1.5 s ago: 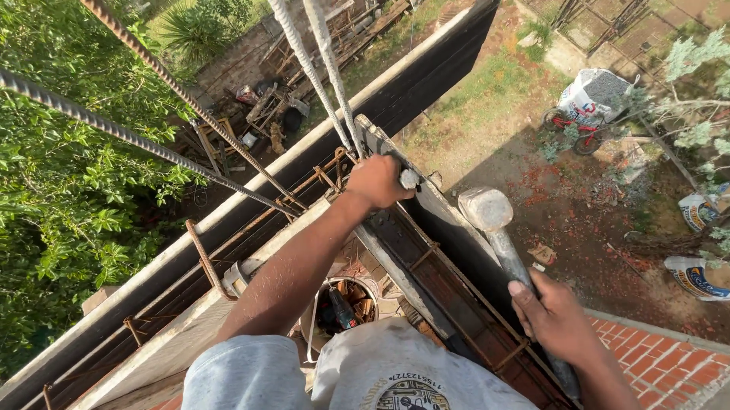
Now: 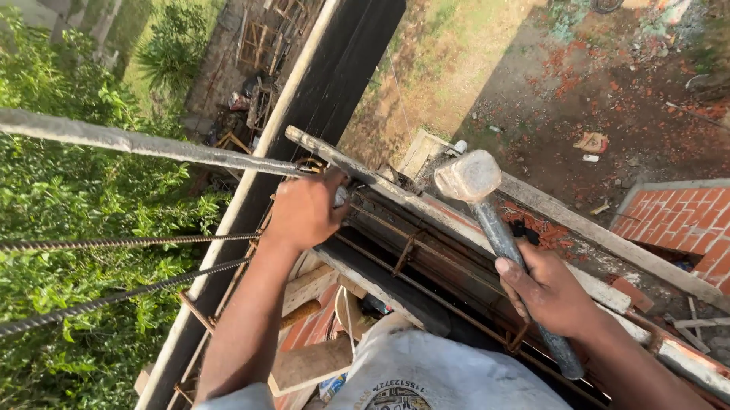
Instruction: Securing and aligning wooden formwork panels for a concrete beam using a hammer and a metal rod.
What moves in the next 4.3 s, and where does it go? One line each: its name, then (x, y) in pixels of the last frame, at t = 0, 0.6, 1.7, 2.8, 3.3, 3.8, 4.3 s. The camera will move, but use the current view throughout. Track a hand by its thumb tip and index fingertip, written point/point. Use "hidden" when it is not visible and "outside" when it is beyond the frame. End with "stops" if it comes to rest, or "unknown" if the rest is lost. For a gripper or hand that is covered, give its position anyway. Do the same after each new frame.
club hammer with metal handle: (490, 224) (471, 239) (406, 226) (504, 188) (495, 186) (481, 198) (382, 236)
steel chisel rod: (339, 196) (344, 187) (352, 182) (338, 227) (339, 203) (337, 197) hidden
left hand: (345, 205)/(341, 194) (357, 198)/(357, 187) (347, 193)/(346, 188) (351, 246)/(351, 224) (336, 214)/(348, 192) (353, 210)/(354, 189) (346, 194)/(349, 186)
right hand: (506, 260)/(502, 272) (486, 272)/(498, 279) (423, 260)/(433, 275) (505, 220)/(505, 235) (505, 216)/(494, 235) (499, 226)/(488, 243) (409, 256)/(418, 260)

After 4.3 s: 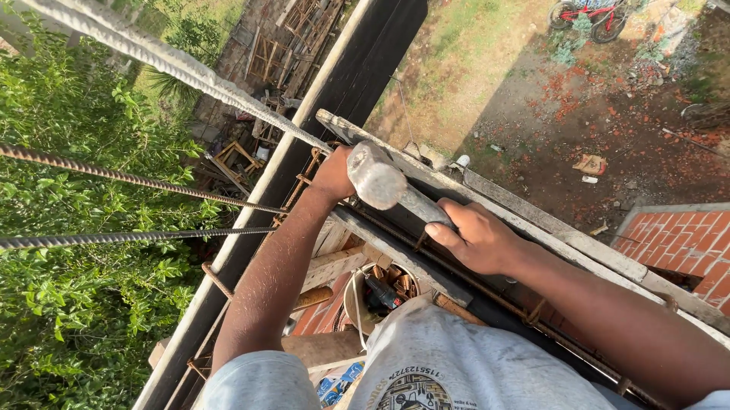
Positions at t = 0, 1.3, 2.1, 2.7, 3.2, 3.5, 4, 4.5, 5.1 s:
club hammer with metal handle: (411, 199) (490, 191) (409, 195) (497, 178) (590, 139) (511, 162) (495, 133) (437, 153) (411, 155)
steel chisel rod: hidden (361, 161) (357, 154) (353, 148) (283, 279) (342, 222) (335, 212) (315, 212) (315, 206)
left hand: (367, 174)/(370, 167) (372, 172)/(375, 156) (363, 172)/(363, 170) (384, 157)/(372, 147) (266, 273)/(275, 284) (341, 190)/(342, 206) (345, 192)/(340, 208) (344, 208)/(338, 218) (342, 201)/(331, 216)
right hand: (436, 218)/(443, 226) (500, 217)/(496, 233) (427, 219)/(434, 211) (513, 209)/(539, 217) (592, 161)/(588, 137) (509, 179)/(503, 170) (486, 141)/(487, 141) (442, 163)/(434, 159) (427, 170)/(431, 163)

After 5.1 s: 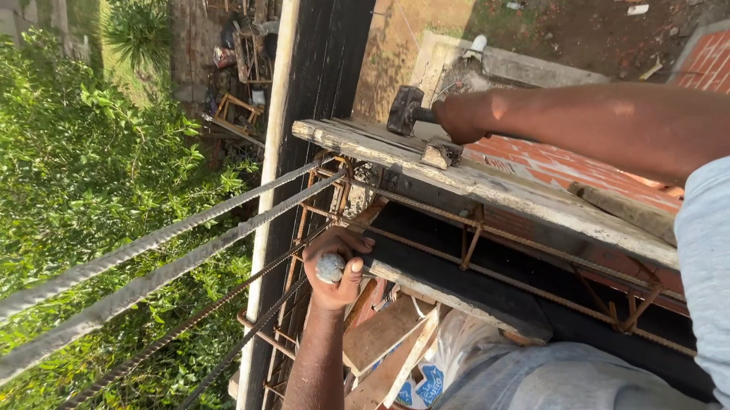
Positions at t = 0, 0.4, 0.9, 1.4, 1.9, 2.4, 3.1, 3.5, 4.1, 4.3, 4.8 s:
club hammer with metal handle: (427, 115) (432, 119) (519, 104) (542, 186) (556, 174) (553, 186) (547, 183) (548, 172) (552, 168) stops
steel chisel rod: (332, 268) (331, 271) (335, 273) (326, 275) outside (281, 242) (374, 196) outside (167, 216) (163, 216) (252, 151)
left hand: (363, 257)/(354, 267) (363, 261)/(355, 271) (354, 251)/(362, 258) (326, 247)/(334, 261) outside (318, 194)/(310, 222) (384, 206)/(390, 189) outside (26, 211)/(53, 222) (62, 203)/(78, 220) (274, 123)/(267, 146)
right hand: (452, 131)/(454, 117) (453, 135)/(452, 122) (536, 145)/(533, 131) (542, 227)/(542, 214) (546, 213)/(537, 191) (551, 225)/(542, 213) (548, 225)/(544, 215) (542, 217)/(535, 195) (546, 210)/(540, 190) stops

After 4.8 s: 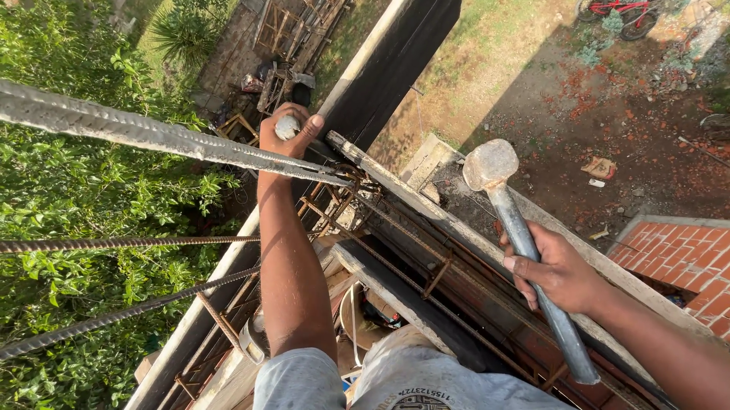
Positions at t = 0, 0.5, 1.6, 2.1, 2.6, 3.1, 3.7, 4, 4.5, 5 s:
club hammer with metal handle: (516, 228) (517, 225) (490, 209) (282, 44) (358, 72) (575, 66) (467, 196) stops
steel chisel rod: (292, 130) (288, 130) (305, 122) (318, 111) (328, 110) (362, 109) (277, 111) (278, 115) (291, 121) (294, 126)
left hand: (320, 116)/(305, 132) (330, 125)/(309, 133) (332, 126)/(321, 78) (343, 122)/(324, 118) (351, 122)/(331, 118) (386, 123)/(352, 78) (312, 104)/(306, 106) (314, 98)/(312, 105) (325, 105)/(316, 123) (333, 125)/(319, 129)
right hand: (504, 262)/(500, 244) (507, 259)/(504, 244) (491, 257)/(486, 244) (256, 81)/(270, 27) (339, 25)/(294, 8) outside (459, 215)/(453, 195) (460, 211)/(453, 200) stops

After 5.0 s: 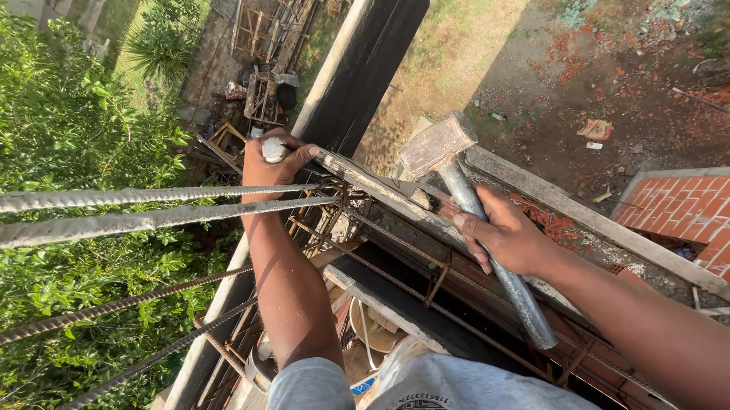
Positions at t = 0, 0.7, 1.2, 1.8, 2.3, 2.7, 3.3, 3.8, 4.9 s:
club hammer with metal handle: (465, 199) (311, 101) (279, 107) (240, 115) (357, 147) (424, 161) (414, 164) (410, 171) (466, 145)
steel chisel rod: (277, 150) (278, 152) (291, 150) (290, 154) (291, 159) (248, 175) (269, 158) (273, 170) (265, 165)
left hand: (317, 143)/(304, 149) (318, 147)/(293, 132) (322, 151)/(295, 143) (314, 159)/(294, 151) (322, 155)/(293, 123) (237, 143)/(248, 161) (303, 148)/(286, 158) (307, 172)/(294, 168) (304, 174)/(293, 168)
right hand: (459, 220)/(451, 209) (335, 159)/(353, 126) unknown

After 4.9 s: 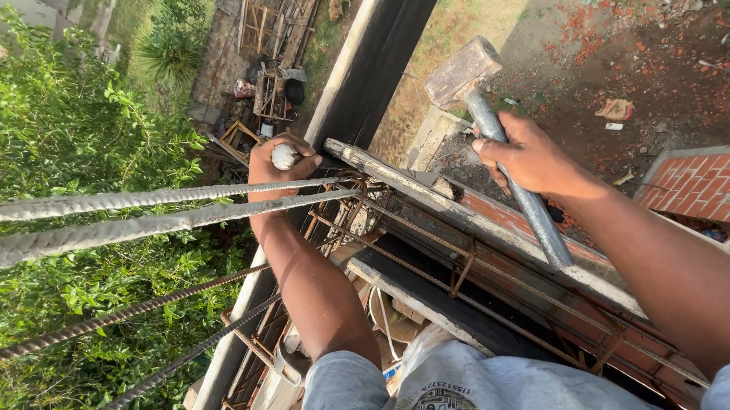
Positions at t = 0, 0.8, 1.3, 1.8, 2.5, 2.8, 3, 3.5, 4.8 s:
club hammer with metal handle: (490, 128) (489, 139) (494, 135) (496, 129) (538, 105) (510, 155) (502, 87) (451, 123) (429, 169)
steel chisel rod: (286, 157) (297, 163) (306, 166) (307, 162) (181, 229) (235, 136) (276, 94) (304, 86) (302, 96)
left hand: (325, 164)/(313, 159) (332, 166)/(321, 158) (333, 176)/(327, 166) (329, 170)/(321, 164) (161, 153)/(151, 168) (222, 91)/(211, 98) (297, 82)/(290, 83) (326, 79)/(320, 85) (324, 80)/(320, 83)
right hand: (481, 151)/(479, 139) (481, 153)/(480, 142) (483, 151)/(481, 139) (488, 147)/(485, 136) (521, 129)/(525, 122) (501, 163)/(502, 161) (492, 107)/(492, 104) (437, 137)/(439, 138) (423, 174)/(429, 176)

